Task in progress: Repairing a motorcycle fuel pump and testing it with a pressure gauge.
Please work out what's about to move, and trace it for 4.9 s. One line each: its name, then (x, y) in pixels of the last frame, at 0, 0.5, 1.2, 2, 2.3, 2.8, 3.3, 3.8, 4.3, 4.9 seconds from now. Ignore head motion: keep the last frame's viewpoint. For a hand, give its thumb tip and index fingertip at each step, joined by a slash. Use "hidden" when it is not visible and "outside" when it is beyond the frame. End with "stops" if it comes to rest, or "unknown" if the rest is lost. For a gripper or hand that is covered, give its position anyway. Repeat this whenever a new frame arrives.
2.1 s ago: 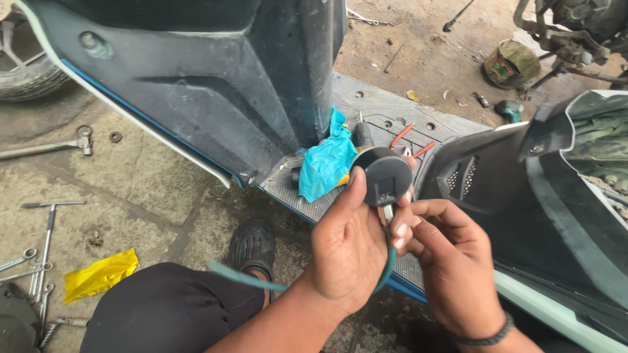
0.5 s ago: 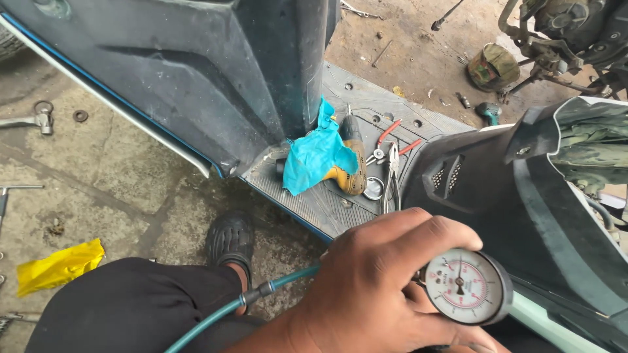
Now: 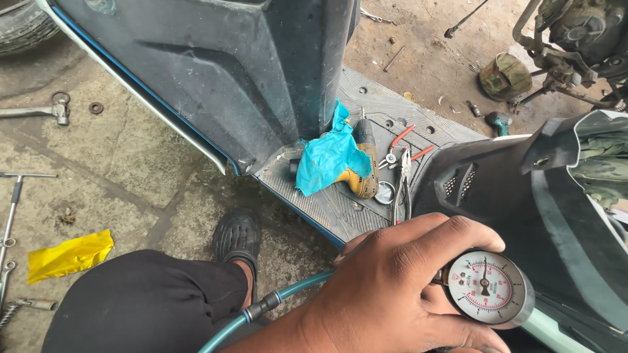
black pressure gauge with teal hose: (488, 288) (476, 239) (431, 209) (422, 199) (437, 196) (451, 224) (455, 230) (427, 188) (356, 88) (243, 54)
yellow and black electric drill: (360, 176) (360, 176) (360, 176) (360, 176) (360, 176) (360, 176) (360, 176) (360, 176) (360, 176) (366, 141)
left hand: outside/(493, 248) (492, 304)/(478, 207) (437, 245)/(471, 188) (450, 257)/(452, 199) (449, 250)/(446, 194) (462, 272)/(458, 216) (467, 275)/(458, 219) (442, 232)/(433, 190) (376, 164)/(365, 107) (268, 144)/(273, 68)

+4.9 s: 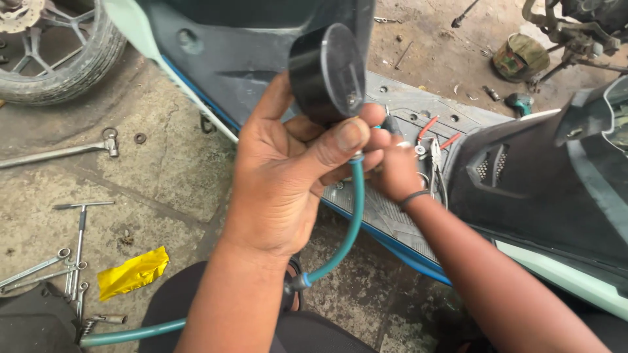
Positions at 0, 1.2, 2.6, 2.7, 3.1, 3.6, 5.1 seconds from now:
black pressure gauge with teal hose: (328, 75) (341, 91) (432, 170) stops
yellow and black electric drill: (391, 129) hidden (360, 147) stops
left hand: (355, 131)/(341, 81) (365, 141)/(358, 91) (453, 219)/(432, 151) (454, 220)/(432, 151) (453, 219)/(432, 154) (447, 217)/(425, 151) (446, 218)/(428, 153)
right hand: (366, 165)/(370, 143) (381, 162)/(373, 109) (469, 201)/(488, 180) (470, 205)/(486, 182) (465, 210)/(480, 191) (465, 198)/(484, 180) (455, 209)/(474, 185)

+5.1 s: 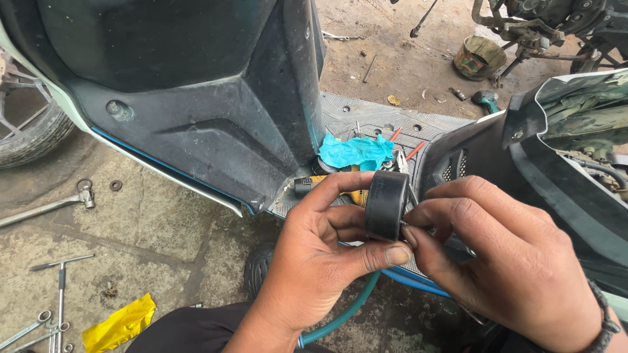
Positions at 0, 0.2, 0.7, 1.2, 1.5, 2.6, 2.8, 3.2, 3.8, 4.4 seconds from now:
black pressure gauge with teal hose: (387, 205) (386, 204) (386, 205) (386, 204) (387, 204) (356, 183) (355, 184) (327, 181) (348, 195) (367, 208)
small silver screw: (404, 224) (404, 222) (402, 221) (403, 221) (403, 221) (374, 197) (373, 197) (345, 195) (365, 211) (384, 225)
left hand: (400, 251)/(382, 184) (401, 250)/(383, 182) (400, 251)/(381, 183) (402, 249)/(382, 181) (403, 250)/(384, 185) (376, 219)/(355, 169) (375, 221)/(354, 168) (346, 221)/(327, 165) (390, 245)/(368, 180) (386, 249)/(378, 200)
right hand: (411, 239)/(423, 216) (412, 238)/(421, 214) (409, 235)/(417, 217) (414, 239)/(423, 210) (409, 231)/(419, 213) (392, 195)/(393, 192) (393, 198)/(392, 192) (367, 186)/(367, 185) (495, 208)/(488, 201) (409, 238)/(411, 223)

